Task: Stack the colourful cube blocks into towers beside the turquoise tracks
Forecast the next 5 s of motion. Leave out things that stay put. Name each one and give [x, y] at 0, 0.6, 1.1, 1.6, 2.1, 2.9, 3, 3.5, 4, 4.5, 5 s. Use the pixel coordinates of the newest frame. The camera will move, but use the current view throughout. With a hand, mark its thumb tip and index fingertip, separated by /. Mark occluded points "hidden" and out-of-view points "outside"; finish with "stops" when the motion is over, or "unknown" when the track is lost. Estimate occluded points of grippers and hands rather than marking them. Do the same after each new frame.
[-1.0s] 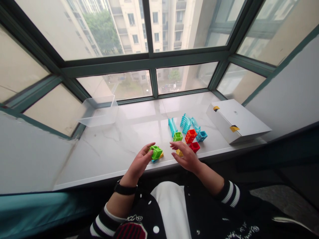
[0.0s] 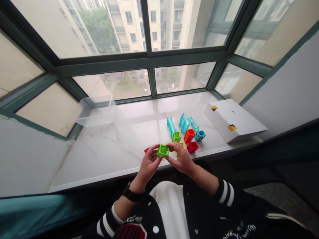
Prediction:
green cube block: [163, 151] [167, 150] [182, 133] [182, 131] [177, 133] stops
left hand: [162, 156]/[159, 146] [167, 156]/[161, 146] [176, 143]/[172, 132] [177, 140]/[175, 130] [175, 141]/[174, 131] [176, 141]/[175, 134] [176, 141]/[175, 134] [176, 141]/[175, 134] [153, 143]/[151, 137] [141, 156]/[139, 152] [153, 161]/[152, 151]
right hand: [166, 156]/[166, 146] [171, 154]/[167, 142] [185, 137]/[184, 128] [185, 133]/[184, 127] [182, 135]/[177, 128] stops

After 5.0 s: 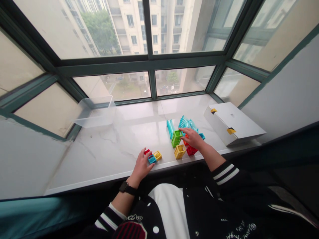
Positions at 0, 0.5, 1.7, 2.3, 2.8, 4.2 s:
red cube block: [148, 153] [148, 153] [150, 157] [150, 156] [138, 153] [155, 160]
left hand: [152, 163]/[152, 153] [152, 163]/[154, 155] [150, 162]/[151, 157] [149, 161]/[151, 160] [138, 156]/[135, 156] [149, 159]/[151, 158]
right hand: [181, 137]/[177, 130] [178, 140]/[173, 138] [158, 170]/[154, 159] [158, 170]/[155, 160] [158, 171]/[154, 160] [158, 165]/[155, 155]

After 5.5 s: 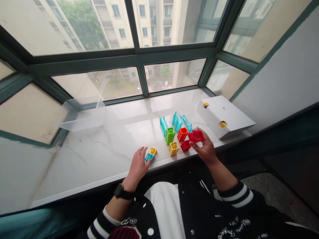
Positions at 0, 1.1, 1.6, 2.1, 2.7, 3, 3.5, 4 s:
red cube block: [196, 136] [190, 142] stops
left hand: [149, 158]/[148, 148] [149, 160]/[153, 154] stops
right hand: [190, 142]/[197, 128] [186, 147]/[189, 138] [186, 147]/[189, 138] [185, 147]/[189, 138] [185, 147]/[189, 138] [186, 147]/[189, 138] [186, 148]/[190, 136] [206, 140]/[209, 130]

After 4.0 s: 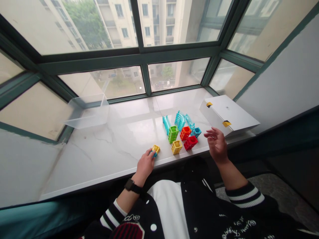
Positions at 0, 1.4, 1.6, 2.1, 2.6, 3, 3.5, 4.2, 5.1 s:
yellow cube block: [156, 149] [152, 149] [155, 148] [154, 154] [156, 153] [160, 152] [183, 142] [181, 142] [178, 143]
left hand: [153, 158]/[156, 151] [146, 155]/[144, 146] [154, 158]/[151, 144] [153, 157]/[151, 148] [155, 160]/[152, 148] [159, 159]/[155, 149] [173, 154]/[169, 144] [176, 151]/[175, 144] [175, 151]/[175, 143]
right hand: [209, 138]/[212, 128] [156, 154]/[154, 144] [161, 154]/[160, 144] [160, 160]/[158, 148] [162, 158]/[159, 144] [164, 157]/[159, 150] [187, 147]/[186, 136] [186, 144]/[182, 135] [183, 145]/[178, 137]

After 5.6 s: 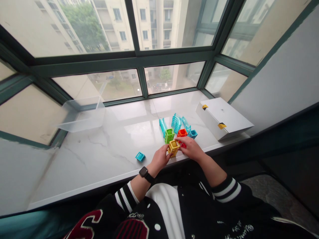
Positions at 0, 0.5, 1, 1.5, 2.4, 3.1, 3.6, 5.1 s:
blue cube block: [140, 157] [140, 157] [140, 157] [138, 160] [133, 157] [129, 179] [141, 172] [205, 131]
left hand: [172, 154]/[172, 146] [162, 154]/[160, 145] [138, 162]/[133, 154] [142, 160]/[137, 152] [137, 156]/[135, 152] [141, 159]/[145, 156] [152, 167]/[149, 156] [147, 169]/[145, 155]
right hand: [179, 148]/[174, 139] [179, 148]/[174, 139] [179, 147]/[174, 140] [180, 147]/[175, 139] [183, 144]/[182, 135] [152, 166]/[149, 149] [153, 163]/[150, 150] [200, 135]/[206, 126]

